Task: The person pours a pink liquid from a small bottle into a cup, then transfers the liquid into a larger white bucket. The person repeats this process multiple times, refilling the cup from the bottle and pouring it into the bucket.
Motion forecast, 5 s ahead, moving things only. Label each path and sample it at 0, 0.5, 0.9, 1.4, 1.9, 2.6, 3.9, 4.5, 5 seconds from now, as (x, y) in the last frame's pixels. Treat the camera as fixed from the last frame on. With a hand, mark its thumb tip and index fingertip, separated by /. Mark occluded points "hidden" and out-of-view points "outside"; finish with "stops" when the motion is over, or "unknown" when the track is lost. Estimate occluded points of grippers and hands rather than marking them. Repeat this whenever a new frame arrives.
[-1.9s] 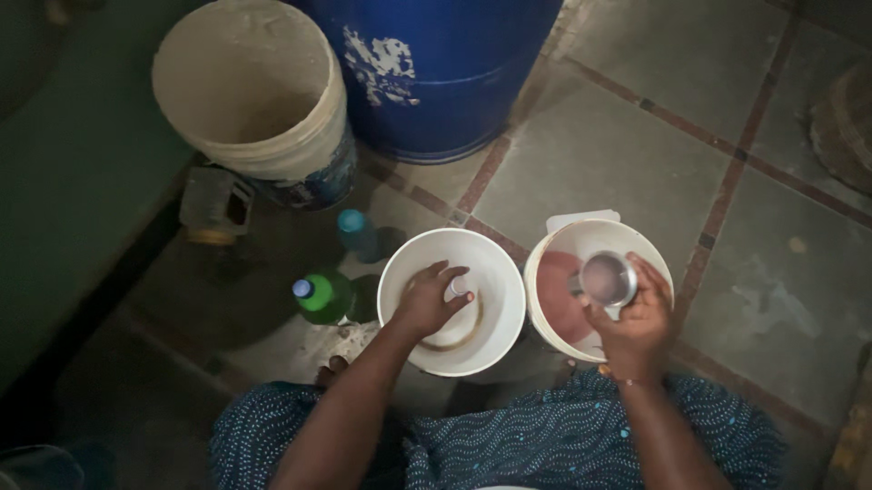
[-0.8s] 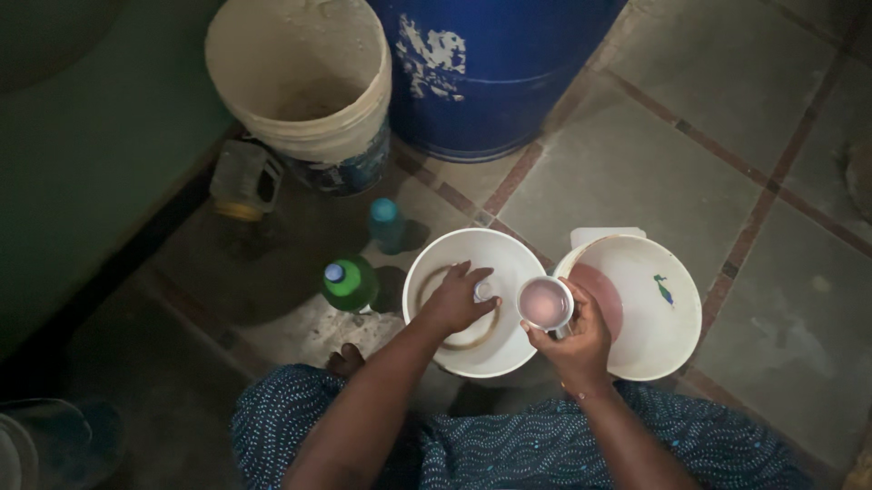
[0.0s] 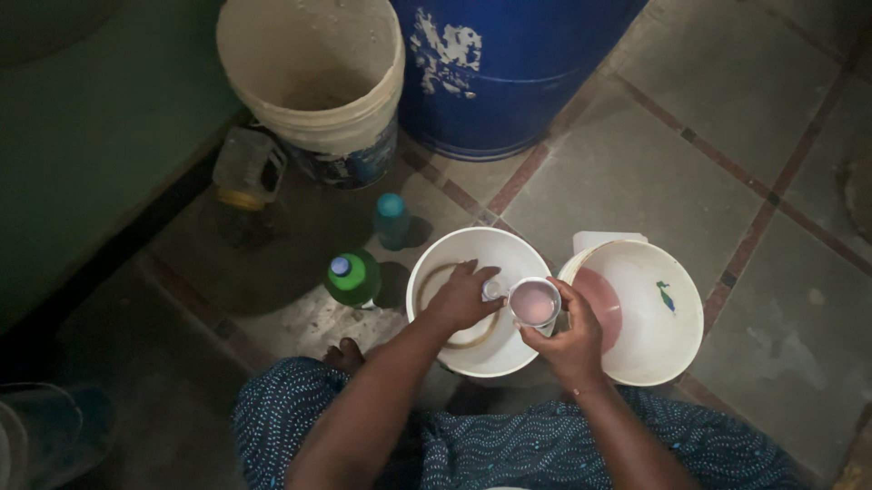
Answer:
right hand: (521, 324)/(553, 279) (519, 326)/(550, 280) (519, 326)/(549, 280) (521, 329)/(549, 280) (522, 331)/(551, 278) (521, 333)/(550, 278) (520, 328)/(544, 273) (521, 327)/(544, 271) (519, 324)/(541, 266)

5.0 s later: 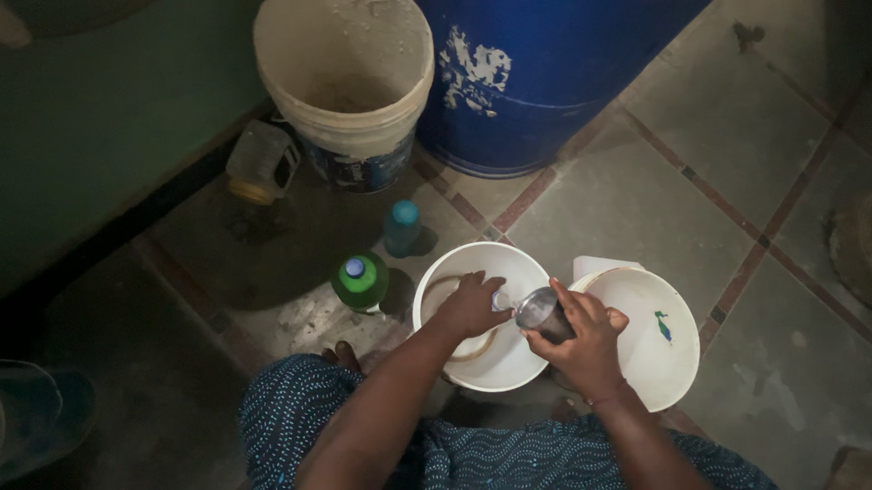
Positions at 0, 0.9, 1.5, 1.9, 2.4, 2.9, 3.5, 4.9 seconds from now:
small steel cup: (544, 313) (540, 309) (534, 305) (596, 291) (606, 317) (587, 323) (576, 317) (652, 333)
left hand: (513, 318)/(501, 279) (514, 319)/(506, 281) (512, 322)/(507, 281) (516, 309)/(507, 280) (517, 296)/(504, 269) (521, 292)/(508, 266) (523, 292)/(511, 264) (534, 302)/(518, 294)
right hand: (527, 337)/(554, 282) (522, 335)/(544, 275) (518, 332)/(535, 274) (574, 312)/(612, 267) (592, 327)/(603, 321) (579, 325)/(593, 326) (582, 314)/(587, 299) (624, 344)/(676, 318)

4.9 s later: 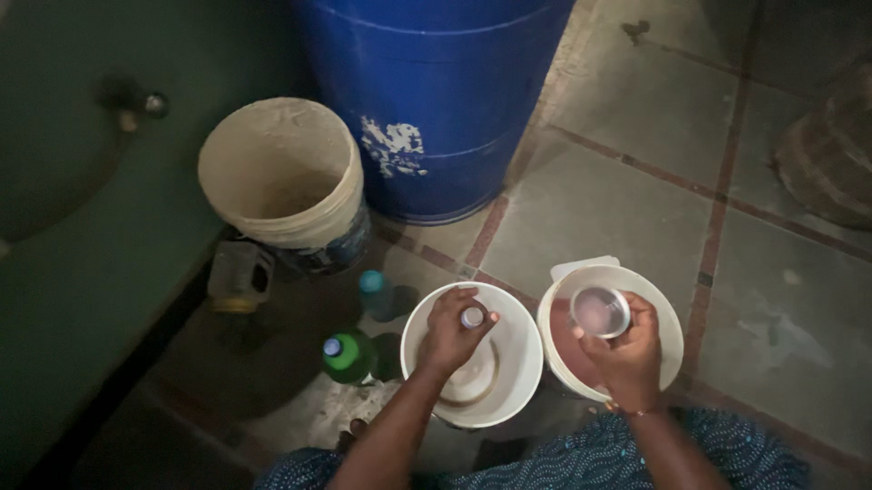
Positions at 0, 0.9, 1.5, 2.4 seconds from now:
small steel cup: (599, 313) (522, 319) (512, 320) (514, 315)
right hand: (579, 330)/(615, 293) (508, 343)/(534, 292) (506, 349)/(522, 294) (512, 346)/(524, 288)

